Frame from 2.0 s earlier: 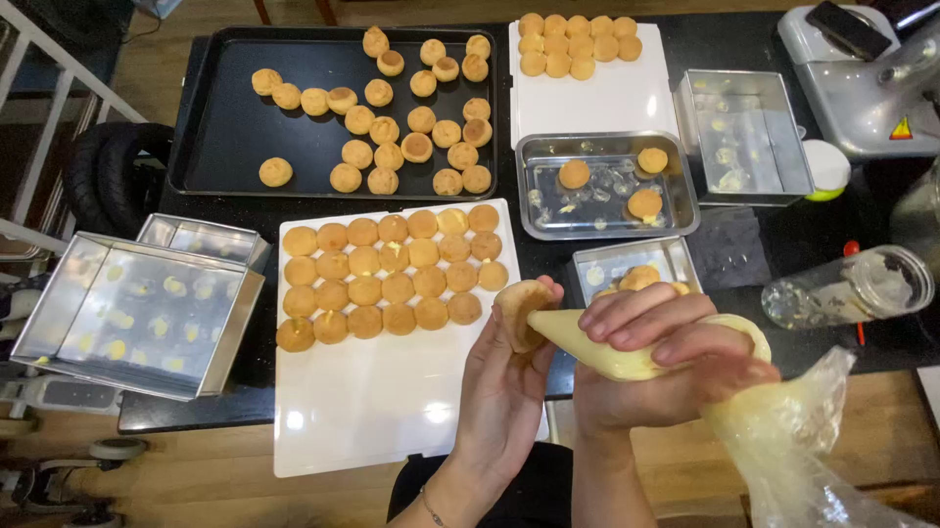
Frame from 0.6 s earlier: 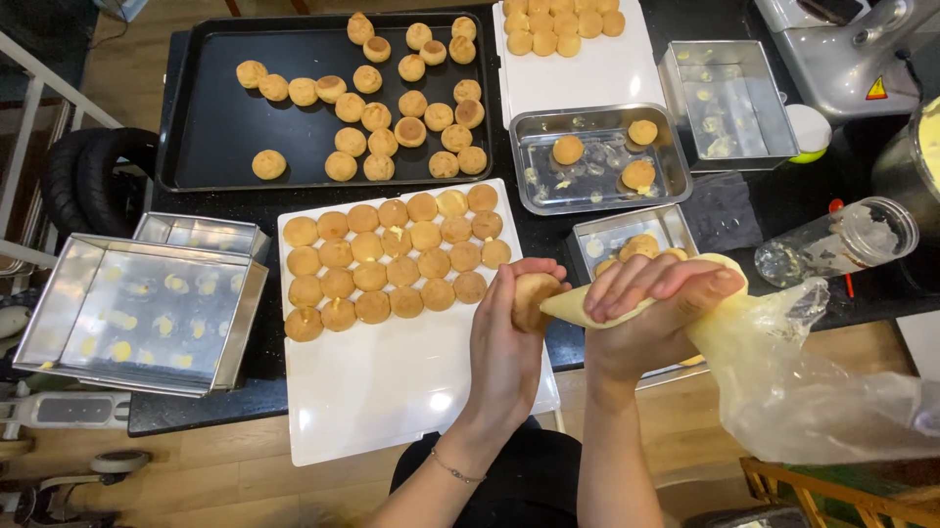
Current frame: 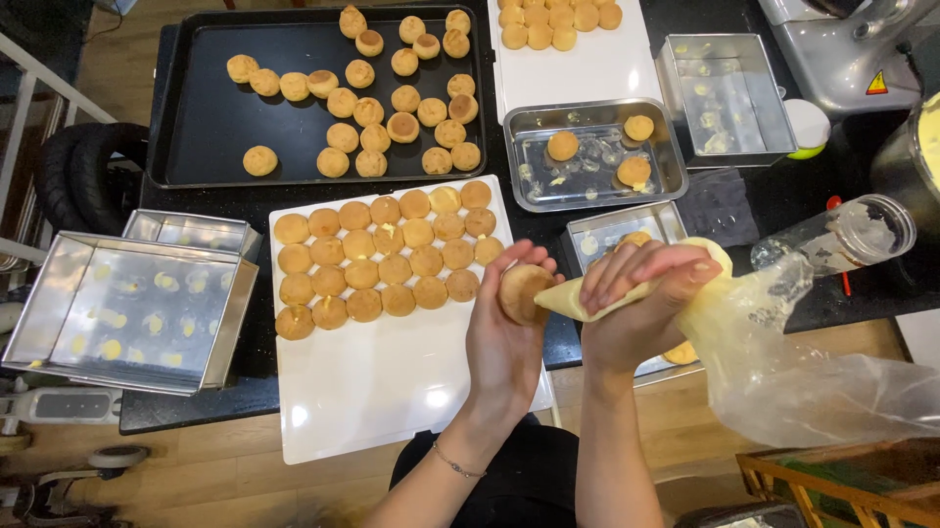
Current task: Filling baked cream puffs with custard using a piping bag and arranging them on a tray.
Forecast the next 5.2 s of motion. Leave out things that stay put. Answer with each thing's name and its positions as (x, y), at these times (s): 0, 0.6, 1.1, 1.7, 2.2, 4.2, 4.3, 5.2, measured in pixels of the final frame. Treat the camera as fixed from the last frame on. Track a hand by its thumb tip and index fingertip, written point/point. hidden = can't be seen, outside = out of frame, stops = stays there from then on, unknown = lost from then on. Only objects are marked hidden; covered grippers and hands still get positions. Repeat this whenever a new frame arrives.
piping bag of custard: (661, 290) (643, 240) (804, 255) outside outside hidden hidden (802, 285)
golden cream puff: (526, 293) (508, 268) (541, 231) (915, 140) (912, 167) (447, 281) (445, 277) (443, 297)
left hand: (488, 267)/(528, 246) (474, 247)/(501, 227) (522, 220)/(553, 199) (934, 113)/(933, 122) (920, 187)/outside (503, 288)/(478, 257) (496, 293)/(476, 257) (414, 313)/(392, 299)
right hand: (709, 274)/(644, 272) (634, 201)/(633, 208) (905, 245)/(858, 245) outside outside unknown

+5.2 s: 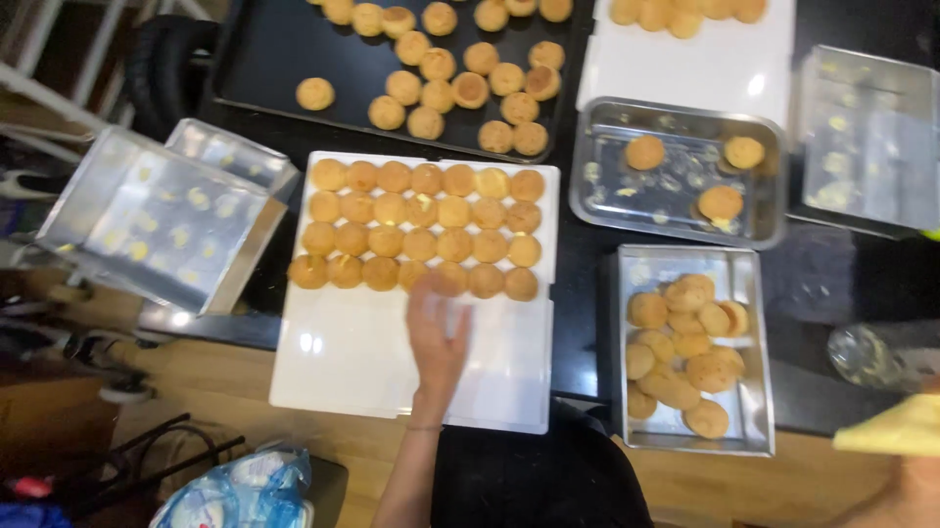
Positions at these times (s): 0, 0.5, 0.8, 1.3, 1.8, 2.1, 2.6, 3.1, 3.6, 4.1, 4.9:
piping bag of custard: (903, 428) (574, 321) (570, 315) (881, 422) outside outside outside outside outside stops
left hand: (453, 303)/(434, 286) (285, 272)/(288, 263) (284, 282)/(277, 273) (871, 472)/(832, 372) outside outside outside (874, 290)/(886, 307) (898, 252)/(874, 255) outside outside
right hand: outside/(897, 281) (582, 284)/(556, 307) (575, 282)/(549, 302) (823, 406)/(859, 358) outside outside outside outside outside outside outside

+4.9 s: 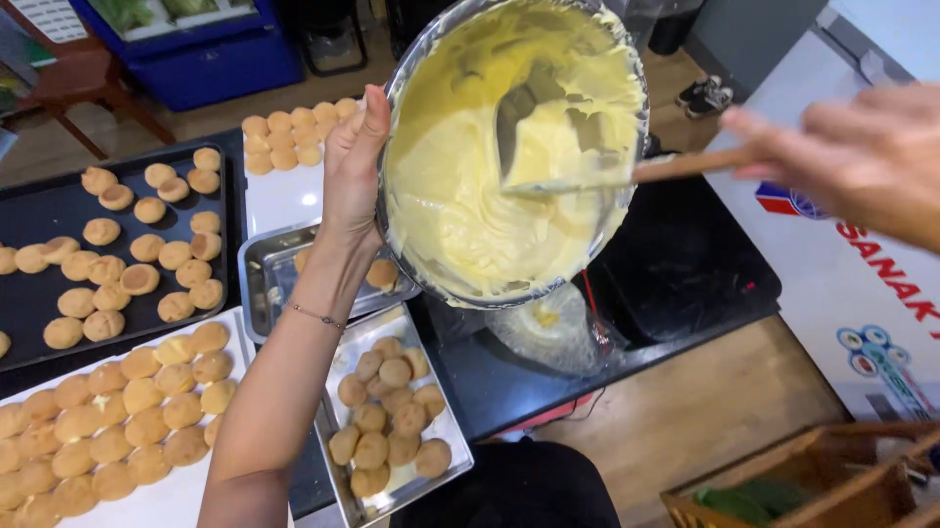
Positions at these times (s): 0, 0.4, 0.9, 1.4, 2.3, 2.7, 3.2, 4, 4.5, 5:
piping bag of custard: (546, 326) (546, 326) (546, 326) (546, 326) (546, 326) (546, 326) (546, 326) (546, 326) (546, 326) (533, 306)
steel mixing bowl of custard: (513, 151) (506, 170) (488, 177) (495, 176) (498, 174) (503, 170) (500, 152) (666, 220) (722, 207) (722, 207)
spatula with wooden handle: (646, 172) (665, 178) (651, 257) (673, 238) (676, 275) (662, 287) (675, 351) (733, 248) (774, 245) (774, 245)
left hand: (372, 92)/(433, 109) (398, 140)/(429, 180) (396, 146)/(418, 183) (404, 158)/(419, 198) (407, 166)/(434, 190) (423, 174)/(428, 203) (392, 150)/(432, 156) (531, 150)/(585, 170) (474, 206)/(490, 211) (482, 269)/(509, 262)
right hand: (763, 175)/(741, 115) (758, 209)/(761, 156) (720, 293)/(727, 250) (761, 278)/(767, 228) (764, 321)/(769, 271) (749, 340)/(753, 283) (786, 411)/(763, 348) (805, 266)/(821, 279) (802, 302)/(797, 319) (613, 325)/(591, 308)

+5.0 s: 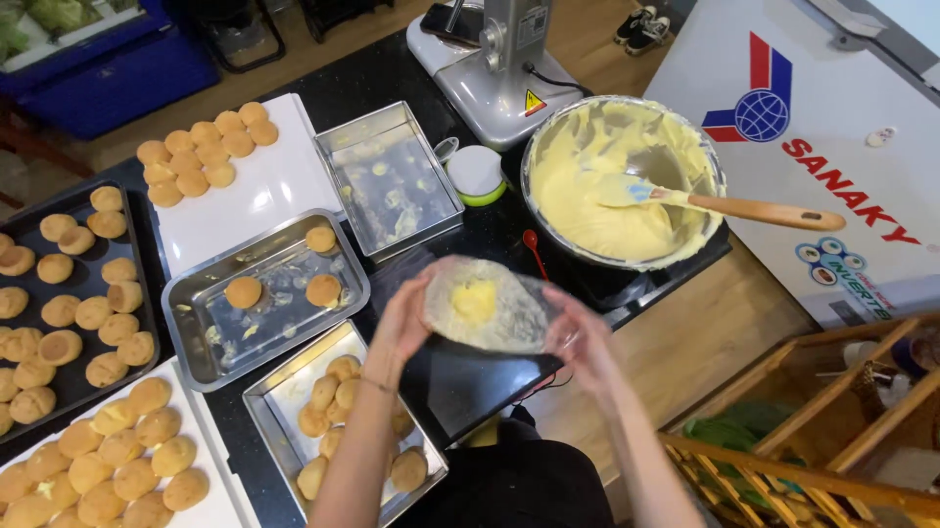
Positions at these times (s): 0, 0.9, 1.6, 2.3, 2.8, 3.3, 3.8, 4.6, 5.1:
piping bag of custard: (485, 305) (641, 37) (680, 141) (712, 161) (689, 282) hidden hidden (407, 338) (401, 368)
golden cream puff with browned base: hidden hidden hidden hidden outside outside outside outside (8, 274)
left hand: (426, 277)/(454, 264) outside (677, 25)/(670, 72) (681, 235)/(656, 144) (563, 329)/(529, 243) (127, 409)/(110, 398) (32, 352)/(5, 342) outside (24, 267)/(10, 254)
right hand: (571, 308)/(548, 294) outside (690, 90)/(645, 106) (697, 148)/(696, 133) (683, 258)/(684, 242) unknown

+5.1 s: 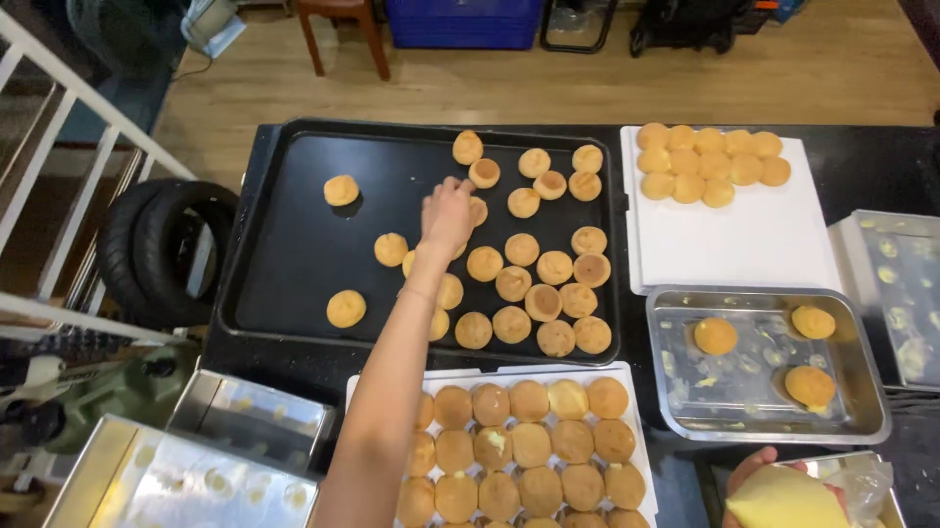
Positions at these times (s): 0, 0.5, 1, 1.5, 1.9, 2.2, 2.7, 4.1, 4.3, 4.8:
piping bag of custard: (786, 500) outside outside outside outside outside outside outside outside outside
golden cream puff: (483, 173) (508, 180) outside outside outside outside outside outside outside outside
golden cream puff with browned base: (473, 211) (470, 229) (467, 248) stops
left hand: (477, 208)/(468, 188) (521, 195)/(500, 167) outside/(803, 527) outside outside outside outside outside outside outside

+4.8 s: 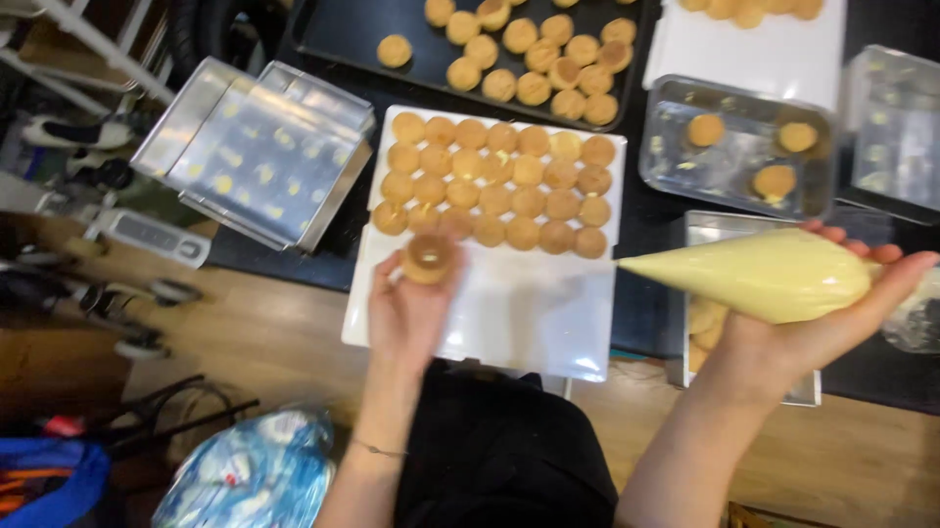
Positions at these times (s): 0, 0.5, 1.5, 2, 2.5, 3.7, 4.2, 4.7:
piping bag of custard: (771, 274) (659, 245) (684, 256) hidden hidden (715, 236) (651, 285) (662, 314)
golden cream puff: (429, 257) (378, 278) hidden hidden hidden (381, 273) stops
golden cream puff: outside outside outside outside outside (544, 109) (478, 222) (486, 245)
left hand: (397, 254)/(425, 232) (400, 285)/(366, 254) (414, 168)/(381, 115) outside outside (533, 107)/(537, 78) (452, 219)/(491, 206) (454, 245)/(501, 228)
right hand: (924, 273)/(865, 275) (733, 210)/(710, 224) (726, 231)/(721, 226) unknown

